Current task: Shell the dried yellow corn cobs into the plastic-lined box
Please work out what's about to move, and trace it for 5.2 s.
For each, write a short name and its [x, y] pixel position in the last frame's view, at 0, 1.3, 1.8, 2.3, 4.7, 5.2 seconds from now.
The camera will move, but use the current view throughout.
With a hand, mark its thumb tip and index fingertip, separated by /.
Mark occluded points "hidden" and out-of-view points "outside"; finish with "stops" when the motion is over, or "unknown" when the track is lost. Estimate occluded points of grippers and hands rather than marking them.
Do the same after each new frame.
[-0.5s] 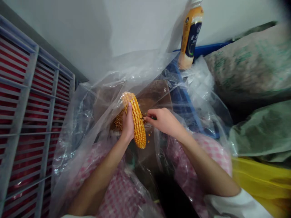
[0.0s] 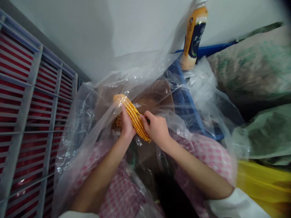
small green-handled screwdriver: [146, 119] [148, 117] [151, 109] [152, 116] [147, 121] [151, 119]
right hand: [143, 117]/[144, 121] [145, 117]/[148, 122] [147, 109]/[149, 113] [147, 117]/[151, 122] [144, 120]/[145, 123] [149, 118]/[154, 123]

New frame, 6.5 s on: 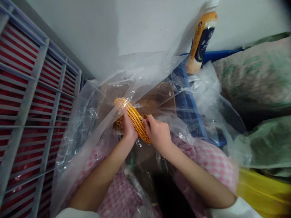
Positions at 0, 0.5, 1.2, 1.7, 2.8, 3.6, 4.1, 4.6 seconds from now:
dried yellow corn cob: [135, 120] [139, 125] [138, 124] [138, 124] [138, 120] [137, 122] [133, 119] [132, 118]
small green-handled screwdriver: [146, 121] [148, 121] [145, 121] [151, 118] [151, 126] [154, 121] [150, 124] [149, 123]
left hand: [124, 108]/[136, 108] [128, 111]/[141, 111] [126, 110]/[139, 109] [124, 110]/[136, 110] [127, 105]/[131, 105] [123, 108]/[135, 109] [120, 109]/[133, 108] [117, 109]/[130, 107]
right hand: [145, 120]/[147, 125] [146, 120]/[148, 123] [146, 121]/[147, 124] [148, 117]/[153, 122] [150, 126]/[153, 130] [151, 120]/[154, 125] [147, 122]/[149, 125] [145, 121]/[148, 125]

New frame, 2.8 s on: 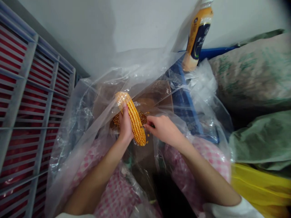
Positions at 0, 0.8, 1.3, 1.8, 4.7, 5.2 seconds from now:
dried yellow corn cob: [135, 119] [134, 121] [130, 118] stops
small green-handled screwdriver: [148, 125] [150, 120] [146, 122] [146, 121] [145, 121] [142, 123]
left hand: [123, 104]/[127, 104] [120, 107]/[132, 107] [116, 109]/[129, 107] stops
right hand: [147, 125]/[149, 129] [147, 119]/[151, 124] [144, 121]/[146, 124] [142, 120]/[145, 124] [141, 120]/[143, 124] [142, 123]/[143, 125]

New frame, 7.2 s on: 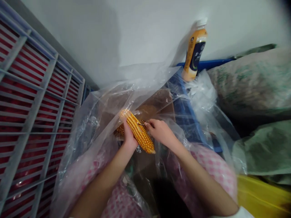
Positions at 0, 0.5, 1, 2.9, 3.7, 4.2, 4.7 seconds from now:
dried yellow corn cob: [138, 131] [138, 112] [133, 131] hidden [127, 127] [127, 123] [134, 130]
small green-handled screwdriver: [147, 125] [156, 110] [149, 120] [143, 131] [141, 133] [139, 129] [150, 121]
left hand: [126, 118]/[137, 117] [143, 116]/[133, 112] [128, 109]/[138, 114] unknown
right hand: [148, 123]/[149, 130] [156, 110]/[158, 120] [148, 120]/[150, 126] [142, 132]/[144, 135] [141, 133]/[142, 135] [138, 131]/[139, 134] [146, 120]/[150, 125]

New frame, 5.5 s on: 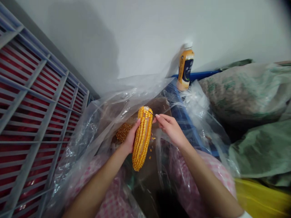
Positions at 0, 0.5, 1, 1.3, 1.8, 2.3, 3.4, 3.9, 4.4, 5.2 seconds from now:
dried yellow corn cob: [142, 138] [141, 137] [141, 138] [141, 138] [141, 140] [142, 141] [143, 146] [145, 146] [142, 145] [145, 147]
small green-handled screwdriver: [157, 116] [162, 119] [163, 123] [156, 123] [152, 123] [150, 123] [149, 123] [145, 125] [148, 122] [147, 124]
right hand: [156, 115]/[154, 123] [158, 118]/[161, 126] [159, 122]/[166, 131] [155, 123]/[157, 129] [150, 123]/[152, 131] [150, 124]/[150, 131] [147, 124]/[149, 126] [144, 125]/[146, 127] [148, 120]/[149, 123] [148, 121]/[147, 126]

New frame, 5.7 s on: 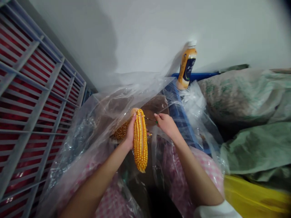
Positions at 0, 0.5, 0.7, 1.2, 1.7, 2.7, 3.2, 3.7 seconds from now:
small green-handled screwdriver: [155, 116] [152, 116] [150, 118] [147, 120] [150, 116] [144, 118] stops
right hand: [154, 114]/[155, 122] [149, 116]/[150, 122] [147, 117]/[149, 122] [144, 119]/[146, 123] [147, 115]/[148, 120] [145, 118]/[140, 118] [142, 121]/[139, 121] [141, 120]/[142, 124]

